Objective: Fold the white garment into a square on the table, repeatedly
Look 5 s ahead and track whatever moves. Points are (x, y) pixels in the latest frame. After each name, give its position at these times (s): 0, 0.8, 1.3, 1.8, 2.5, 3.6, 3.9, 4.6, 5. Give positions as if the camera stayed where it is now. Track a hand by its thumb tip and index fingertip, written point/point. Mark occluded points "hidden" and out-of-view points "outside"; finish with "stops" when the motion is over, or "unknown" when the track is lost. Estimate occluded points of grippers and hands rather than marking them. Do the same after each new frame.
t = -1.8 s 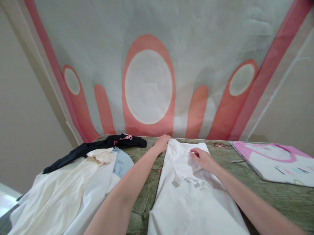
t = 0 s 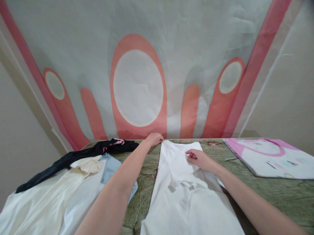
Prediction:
white dress: (188, 193) (189, 194) (189, 193) (188, 193) (190, 193) (199, 179) (223, 234) (208, 212) (199, 199)
left hand: (162, 140)/(164, 142) (162, 141)/(163, 143) (162, 141)/(162, 141) (162, 140)/(162, 140) (185, 169)/(185, 157) (176, 200)/(181, 196) outside (197, 229)/(190, 194) (185, 201)/(178, 177)
right hand: (188, 159)/(186, 155) (189, 160)/(186, 156) (189, 160)/(186, 156) (188, 160)/(186, 156) (197, 164)/(192, 160) (229, 187)/(227, 186) unknown

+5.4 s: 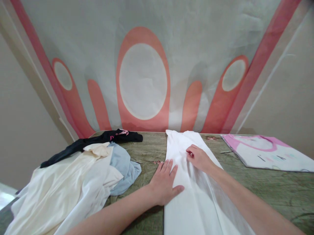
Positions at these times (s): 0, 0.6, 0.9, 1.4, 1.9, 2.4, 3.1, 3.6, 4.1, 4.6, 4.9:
white dress: (195, 183) (193, 176) (194, 178) (194, 179) (185, 173) (185, 176) stops
left hand: (184, 187)/(178, 167) (179, 169)/(176, 155) (181, 178)/(176, 161) (168, 160)/(169, 158) (163, 134)/(165, 133) (165, 135)/(169, 133) (166, 135)/(168, 134) (167, 136)/(167, 131) (168, 135)/(168, 132) stops
right hand: (189, 155)/(186, 155) (193, 149)/(193, 143) (194, 156)/(195, 148) (196, 155)/(195, 154) (168, 132)/(168, 131) (171, 137)/(169, 136) (170, 136)/(169, 137) (171, 133)/(170, 135) (171, 133)/(170, 135) (170, 133)/(169, 133) (171, 136)/(170, 132)

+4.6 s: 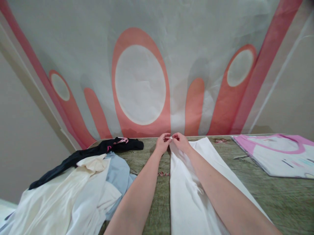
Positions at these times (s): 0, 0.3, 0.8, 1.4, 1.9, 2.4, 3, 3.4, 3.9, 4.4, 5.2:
white dress: (197, 189) (197, 190) (197, 189) (197, 189) (197, 187) (200, 187) (207, 187) (208, 187) (207, 188) (207, 188) (205, 186)
left hand: (171, 140)/(171, 135) (171, 140)/(173, 136) (171, 140)/(171, 137) (170, 141)/(172, 139) (172, 141)/(172, 140) (169, 137)/(170, 136) (208, 164)/(208, 154) (207, 164)/(208, 154) (207, 164)/(207, 154) (179, 143)/(183, 140) (169, 141)/(172, 140)
right hand: (173, 139)/(172, 138) (174, 141)/(173, 137) (175, 141)/(173, 138) (176, 141)/(176, 139) (182, 142)/(183, 141) (189, 133)/(188, 133) (205, 140)/(206, 140) (206, 139)/(206, 138) (207, 138)/(205, 138) (206, 140)/(206, 139) (198, 159)/(198, 156)

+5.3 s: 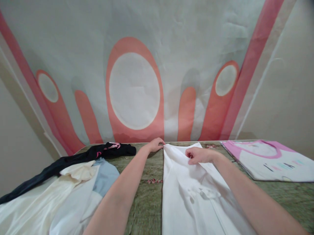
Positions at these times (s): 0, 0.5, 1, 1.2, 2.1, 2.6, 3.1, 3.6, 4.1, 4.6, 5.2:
white dress: (197, 193) (199, 193) (197, 194) (196, 194) (199, 197) (203, 202) (200, 198) (200, 201) (199, 210) (198, 205) (199, 205)
left hand: (163, 147)/(165, 146) (164, 144)/(165, 146) (167, 144)/(165, 146) (167, 143)/(165, 144) (183, 167)/(181, 156) (192, 177)/(192, 163) (183, 164)/(180, 154) (180, 194)/(177, 177) (174, 189)/(172, 173) (179, 195)/(183, 184) (190, 207)/(189, 186)
right hand: (190, 165)/(189, 161) (195, 164)/(189, 160) (195, 162)/(191, 159) (194, 160)/(192, 161) (200, 142)/(196, 143) (202, 173)/(195, 164) (198, 162)/(192, 156) (194, 166)/(191, 163) (187, 184)/(184, 175) (198, 176)/(194, 172) (192, 174)/(186, 174)

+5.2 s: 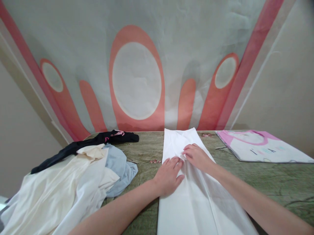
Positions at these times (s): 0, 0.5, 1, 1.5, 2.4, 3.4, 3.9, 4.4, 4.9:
white dress: (191, 176) (191, 176) (191, 179) (191, 175) (192, 179) (190, 170) (191, 170) (191, 172) (191, 175)
left hand: (185, 177)/(184, 163) (185, 178)/(185, 166) (172, 168)/(171, 155) (178, 167)/(177, 154) (198, 169)/(199, 158) (180, 155)/(179, 147) (181, 155)/(180, 147) unknown
right hand: (187, 155)/(182, 155) (191, 155)/(185, 155) (183, 168)/(176, 157) (199, 151)/(193, 146) (200, 149)/(196, 144) (182, 139)/(183, 132) (186, 136)/(189, 131) (187, 135)/(189, 132) (193, 155)/(189, 154)

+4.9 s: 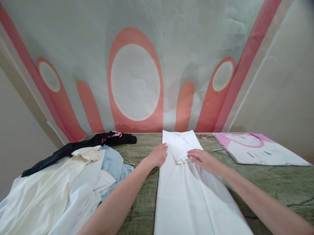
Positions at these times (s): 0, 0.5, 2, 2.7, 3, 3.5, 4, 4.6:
white dress: (188, 178) (190, 181) (189, 186) (188, 189) (188, 189) (188, 181) (185, 159) (186, 161)
left hand: (167, 153)/(168, 147) (176, 178)/(177, 165) (165, 173)/(167, 161) (169, 184)/(173, 169) (171, 188)/(174, 172) (181, 192)/(179, 172) unknown
right hand: (191, 158)/(187, 157) (196, 153)/(193, 148) (179, 176)/(177, 165) (180, 180)/(176, 171) (185, 173)/(183, 165) (196, 183)/(195, 167) (193, 157)/(191, 150) (193, 193)/(190, 194)

